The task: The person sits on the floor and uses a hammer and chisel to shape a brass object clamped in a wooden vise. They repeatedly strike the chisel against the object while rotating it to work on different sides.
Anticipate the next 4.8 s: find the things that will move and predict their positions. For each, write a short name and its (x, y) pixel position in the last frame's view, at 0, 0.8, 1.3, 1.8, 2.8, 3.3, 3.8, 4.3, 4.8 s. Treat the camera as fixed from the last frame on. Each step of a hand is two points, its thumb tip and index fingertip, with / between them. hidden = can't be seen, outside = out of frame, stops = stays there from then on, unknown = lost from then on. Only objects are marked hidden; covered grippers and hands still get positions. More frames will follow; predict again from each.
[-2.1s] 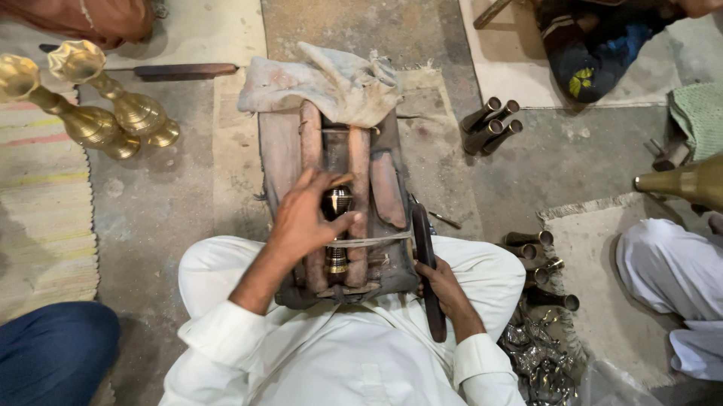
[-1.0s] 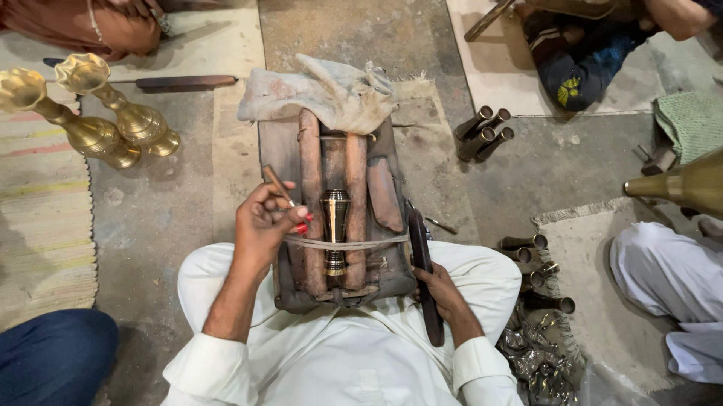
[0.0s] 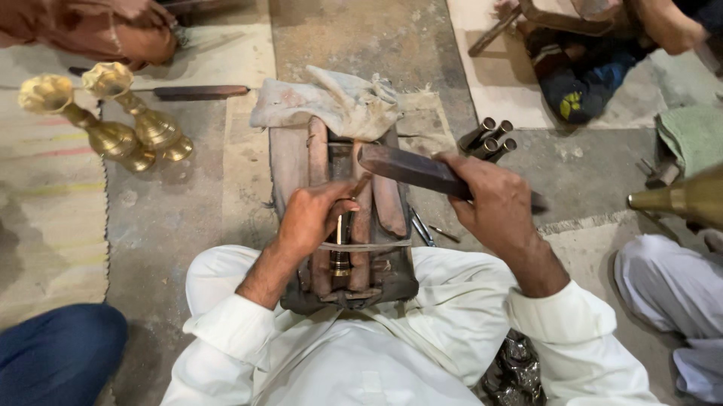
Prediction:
dark wooden mallet bar: (443, 177) (465, 191) (449, 183) (428, 153) (378, 125) (419, 159) (449, 167) (431, 152) (448, 177)
small chisel: (358, 187) (373, 198) (344, 188) (332, 190) (310, 192) (328, 190) (335, 195) (335, 195) (343, 188)
left hand: (354, 205)/(354, 185) (361, 214)/(365, 195) (336, 202)/(342, 180) (336, 206)/(334, 192) (332, 203)/(319, 196) (341, 204)/(328, 196) (348, 207)/(333, 201) (346, 207)/(334, 197) (351, 203)/(340, 189)
right hand: (450, 192)/(440, 157) (464, 207)/(467, 178) (454, 195)/(456, 164) (426, 152)/(404, 137) (391, 136)/(365, 105) (423, 172)/(400, 143) (441, 170)/(420, 145) (440, 169)/(430, 135) (448, 192)/(435, 159)

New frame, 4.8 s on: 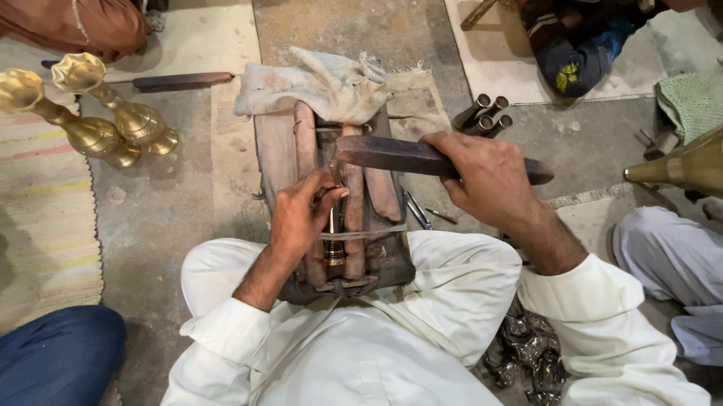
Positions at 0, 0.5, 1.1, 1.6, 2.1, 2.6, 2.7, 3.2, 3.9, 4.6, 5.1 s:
dark wooden mallet bar: (443, 160) (451, 169) (456, 175) (447, 196) (461, 198) (452, 190) (450, 182) (455, 198) (464, 186) (416, 135) (387, 136)
small chisel: (336, 176) (355, 178) (369, 177) (381, 179) (380, 186) (348, 180) (352, 183) (371, 185) (349, 179) (317, 186) (310, 190)
left hand: (344, 191)/(332, 178) (352, 193)/(348, 173) (352, 192)/(361, 172) (363, 197)/(366, 181) (362, 202)/(371, 184) (348, 197)/(342, 176) (351, 199)/(347, 179) (357, 202)/(363, 183) (344, 199)/(347, 174) (333, 199)/(320, 189) (331, 198)/(314, 196)
right hand: (443, 176)/(428, 141) (453, 181)/(443, 148) (458, 195)/(459, 163) (453, 215)/(455, 184) (450, 215)/(461, 197) (449, 201)/(458, 174) (453, 197)/(455, 167) (461, 211)/(457, 180) (450, 205)/(460, 181) (417, 137)/(386, 113) (385, 136)/(354, 115)

